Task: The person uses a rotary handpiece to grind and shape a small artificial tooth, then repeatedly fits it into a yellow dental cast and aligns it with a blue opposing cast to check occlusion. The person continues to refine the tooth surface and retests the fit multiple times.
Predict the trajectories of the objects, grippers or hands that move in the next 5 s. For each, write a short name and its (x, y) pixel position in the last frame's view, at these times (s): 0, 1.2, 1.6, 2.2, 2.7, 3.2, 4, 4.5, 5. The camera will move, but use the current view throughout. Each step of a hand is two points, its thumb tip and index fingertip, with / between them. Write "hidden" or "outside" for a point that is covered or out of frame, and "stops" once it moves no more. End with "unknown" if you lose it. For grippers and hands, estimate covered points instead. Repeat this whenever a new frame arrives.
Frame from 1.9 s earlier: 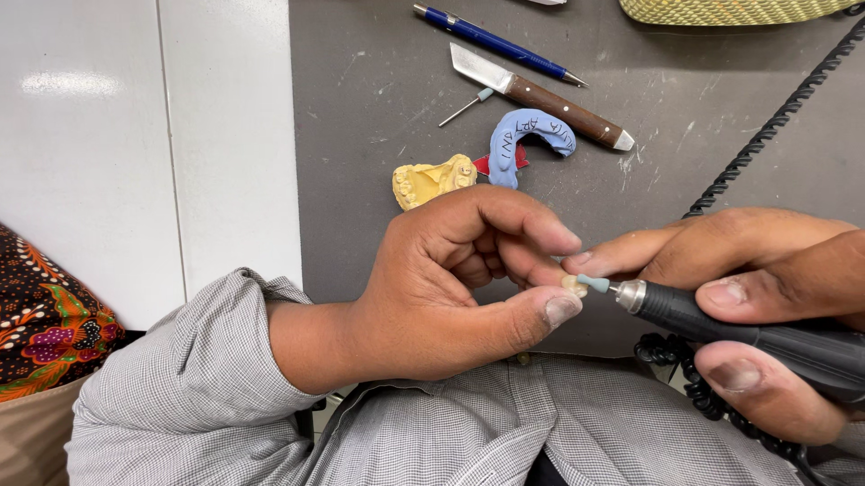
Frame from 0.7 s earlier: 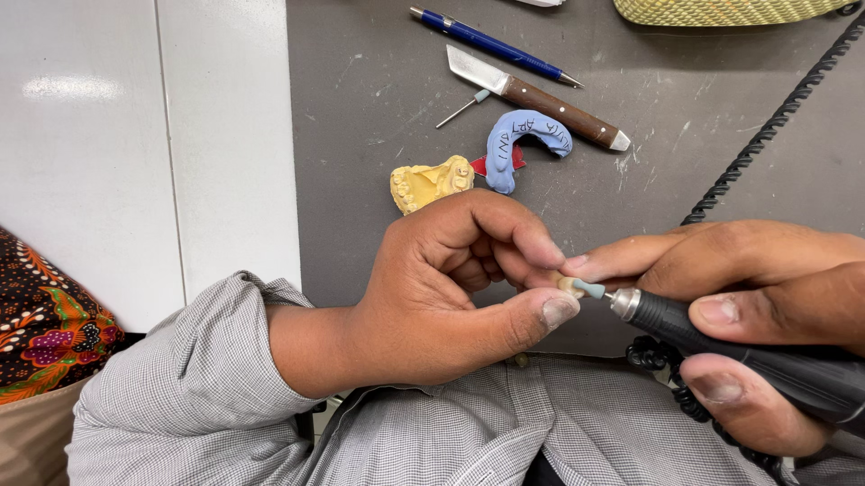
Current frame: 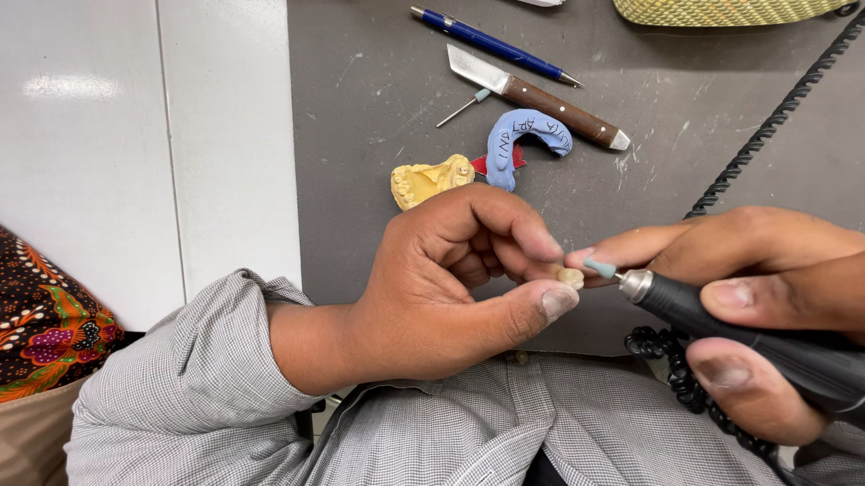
black rotary handpiece: (764, 343) (757, 356) (752, 358) (756, 364) (759, 381) (751, 369) (734, 368) (734, 369) (749, 378)
left hand: (556, 295)/(539, 266) (556, 301)/(534, 272) (557, 298)/(539, 271) (556, 303)/(535, 273) (559, 303)/(538, 277) (550, 307)/(537, 262) (547, 313)/(540, 251) (551, 311)/(533, 254) (550, 307)/(530, 251)
right hand: (716, 322)/(728, 283) (690, 329)/(707, 288) (687, 319)/(695, 277) (673, 334)/(696, 292) (678, 346)/(705, 303) (659, 331)/(638, 296) (673, 349)/(675, 304) (674, 351)/(679, 308) (674, 340)/(692, 301)

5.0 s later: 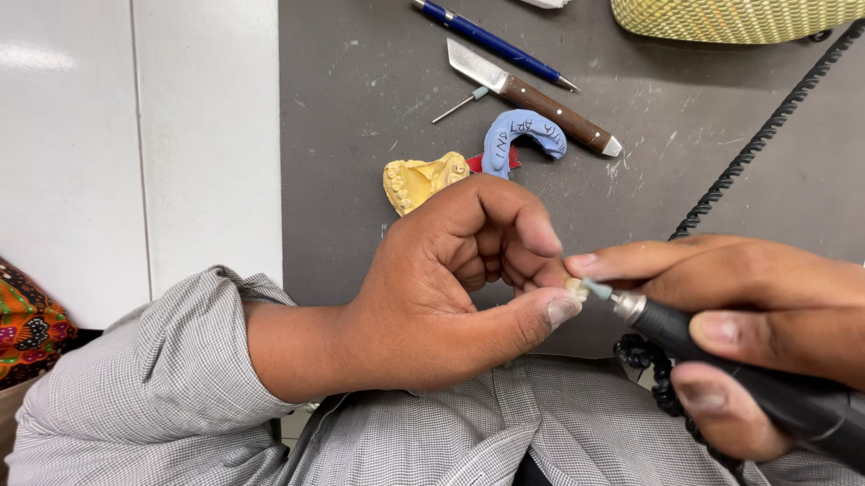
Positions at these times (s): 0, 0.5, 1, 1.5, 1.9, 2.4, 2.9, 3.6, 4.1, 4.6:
black rotary handpiece: (760, 377) (802, 378) (794, 370) (810, 391) (796, 386) (791, 387) (785, 380) (770, 387) (768, 393) (816, 421)
right hand: (679, 338)/(706, 300) (712, 348)/(741, 296) (677, 338)/(710, 285) (691, 350)/(728, 307) (695, 356)/(728, 313) (666, 364)/(700, 309) (679, 356)/(714, 312) (676, 362)/(698, 313) (664, 362)/(686, 316) (672, 365)/(711, 311)

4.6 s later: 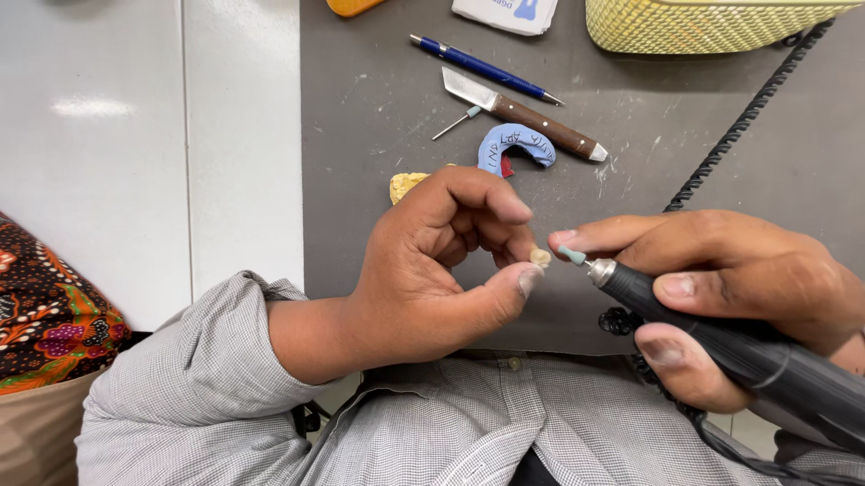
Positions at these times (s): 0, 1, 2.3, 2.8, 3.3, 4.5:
black rotary handpiece: (737, 346) (660, 239) (643, 244) stops
small artificial tooth: (539, 258) (532, 180) (543, 250) (678, 172) (719, 160) (522, 192)
yellow dental cast: (412, 188) hidden hidden (422, 196) (434, 213) (513, 203)
left hand: (528, 279)/(509, 227) (527, 203)/(538, 161) (529, 266)/(560, 181) (412, 249)/(440, 153) (470, 261)/(444, 159) (520, 245)/(568, 146)
right hand: (640, 329)/(657, 269) (741, 212)/(651, 183) (554, 260)/(561, 241) (679, 205)/(675, 163) (765, 175)/(707, 173) (526, 201)/(544, 184)

